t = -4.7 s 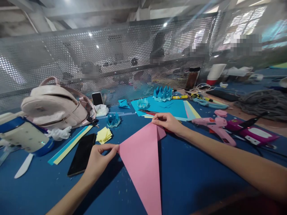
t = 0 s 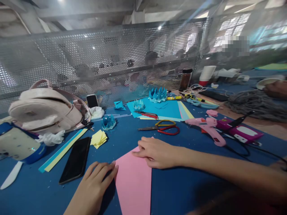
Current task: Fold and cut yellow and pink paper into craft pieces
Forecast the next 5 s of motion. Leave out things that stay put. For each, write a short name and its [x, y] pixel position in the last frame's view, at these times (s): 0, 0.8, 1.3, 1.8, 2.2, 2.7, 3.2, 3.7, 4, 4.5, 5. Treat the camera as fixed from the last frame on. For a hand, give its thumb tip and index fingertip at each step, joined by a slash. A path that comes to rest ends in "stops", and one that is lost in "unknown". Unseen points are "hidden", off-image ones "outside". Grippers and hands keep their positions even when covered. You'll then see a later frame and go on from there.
pink paper sheet: [135, 179] [136, 178] [137, 177] [134, 167] [134, 170] [133, 173] [129, 167] [128, 162] [128, 165] [136, 162] [142, 157]
left hand: [103, 176]/[120, 167] [98, 184]/[120, 172] [137, 153]/[136, 149] [123, 145]/[120, 150] [110, 151]/[111, 145] [119, 149]/[119, 161] [116, 147]/[120, 155] [114, 146]/[116, 155] [119, 146]/[121, 148] [138, 126]/[135, 132] [107, 160]/[104, 171]
right hand: [147, 158]/[136, 154] [154, 138]/[156, 139] [144, 150]/[143, 146] [141, 135]/[142, 137] [139, 135]/[141, 138] [121, 146]/[123, 147] [138, 129]/[138, 131] [144, 117]/[143, 117] [138, 124]/[141, 126] [146, 118]/[149, 121] [150, 113]/[153, 115]

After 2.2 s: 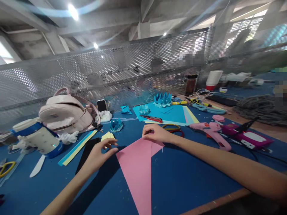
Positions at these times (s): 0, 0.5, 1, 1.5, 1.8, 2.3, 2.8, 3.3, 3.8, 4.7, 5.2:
pink paper sheet: [139, 168] [137, 170] [134, 165] [133, 161] [133, 163] [140, 160] [146, 156] [137, 143] [137, 148] [139, 158] [132, 149]
left hand: [118, 149]/[119, 144] [126, 148]/[125, 159] [123, 146]/[126, 154] [121, 145]/[123, 153] [125, 145]/[127, 147] [142, 128]/[140, 134] [116, 157]/[113, 166] [122, 120]/[128, 123] [129, 119]/[132, 126] [119, 142]/[116, 146] [118, 134]/[118, 144]
right hand: [144, 137]/[145, 139] [128, 145]/[129, 146] [142, 131]/[143, 133] [147, 120]/[147, 121] [143, 127]/[145, 129] [150, 121]/[152, 124] [152, 117]/[155, 119] [154, 116]/[156, 119] [154, 117]/[156, 120] [151, 119]/[154, 122] [151, 119]/[154, 122]

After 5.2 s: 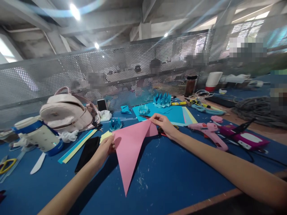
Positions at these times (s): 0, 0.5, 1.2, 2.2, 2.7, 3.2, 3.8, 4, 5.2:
pink paper sheet: [131, 147] [124, 158] [130, 140] [141, 120] [132, 114] [131, 125] [139, 116] [137, 117] [137, 138]
left hand: [117, 133]/[117, 142] [126, 133]/[124, 136] unknown
right hand: [150, 119]/[153, 121] [150, 122]/[142, 136] [150, 129]/[144, 126] [149, 123]/[145, 124] [150, 124]/[146, 121] [149, 124]/[146, 127] [154, 115]/[152, 116] [152, 118]/[149, 120] [155, 141]/[153, 143]

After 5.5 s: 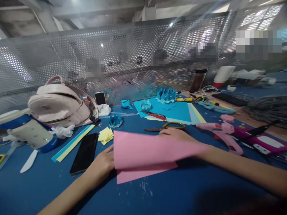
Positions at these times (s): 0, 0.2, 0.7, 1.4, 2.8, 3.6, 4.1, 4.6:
pink paper sheet: [146, 153] [154, 182] [158, 187] [149, 180] [144, 184] [120, 183] [99, 163] [121, 137]
left hand: [120, 160]/[132, 158] [117, 162]/[132, 160] [131, 159]/[126, 152] [121, 150]/[121, 146] [116, 142]/[120, 152] [123, 121]/[120, 126] [97, 110]/[96, 113] [95, 106]/[94, 112]
right hand: [164, 141]/[154, 140] [165, 142]/[151, 145] [153, 155]/[152, 149] [153, 141]/[149, 137] [145, 142]/[143, 138] [127, 130]/[130, 133] [128, 133]/[132, 134] [145, 103]/[147, 105]

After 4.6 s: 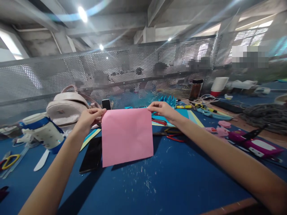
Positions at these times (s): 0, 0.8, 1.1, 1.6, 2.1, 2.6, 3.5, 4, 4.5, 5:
pink paper sheet: [127, 136] [152, 170] [143, 164] [149, 146] [149, 141] [153, 150] [148, 162] [149, 161] [153, 159] [157, 156]
left hand: [107, 110]/[105, 115] [140, 127]/[138, 139] [137, 127]/[134, 138] [125, 138]/[125, 150] [121, 131]/[121, 120] [132, 134]/[136, 136] [128, 142]/[121, 155] [133, 138]/[134, 136] [122, 145]/[120, 150] [126, 140]/[129, 142]
right hand: [147, 108]/[149, 110] [138, 119]/[140, 121] [138, 120]/[140, 121] [147, 108]/[149, 109] [146, 108]/[148, 110] [147, 117]/[148, 117] [149, 111]/[150, 112] [143, 126]/[143, 126] [150, 120]/[153, 121] [159, 118]/[160, 121]

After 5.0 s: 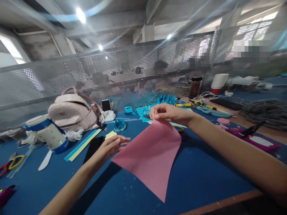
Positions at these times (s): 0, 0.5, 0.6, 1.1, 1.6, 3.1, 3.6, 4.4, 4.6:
pink paper sheet: [152, 154] [173, 183] [167, 179] [168, 178] [168, 173] [170, 176] [164, 175] [161, 174] [160, 174]
left hand: [124, 139]/[127, 141] [151, 149]/[154, 149] [148, 150]/[150, 145] [135, 148]/[132, 139] [141, 154]/[137, 154] [141, 152]/[140, 153] [139, 153]/[133, 157] [135, 149]/[126, 152] [135, 150]/[126, 153]
right hand: [153, 118]/[155, 120] [140, 131]/[139, 134] [141, 135]/[136, 133] [147, 150]/[144, 148] [139, 152]/[142, 154] [141, 154]/[143, 156] [142, 152]/[146, 152] [141, 145]/[147, 147] [141, 145]/[147, 148]

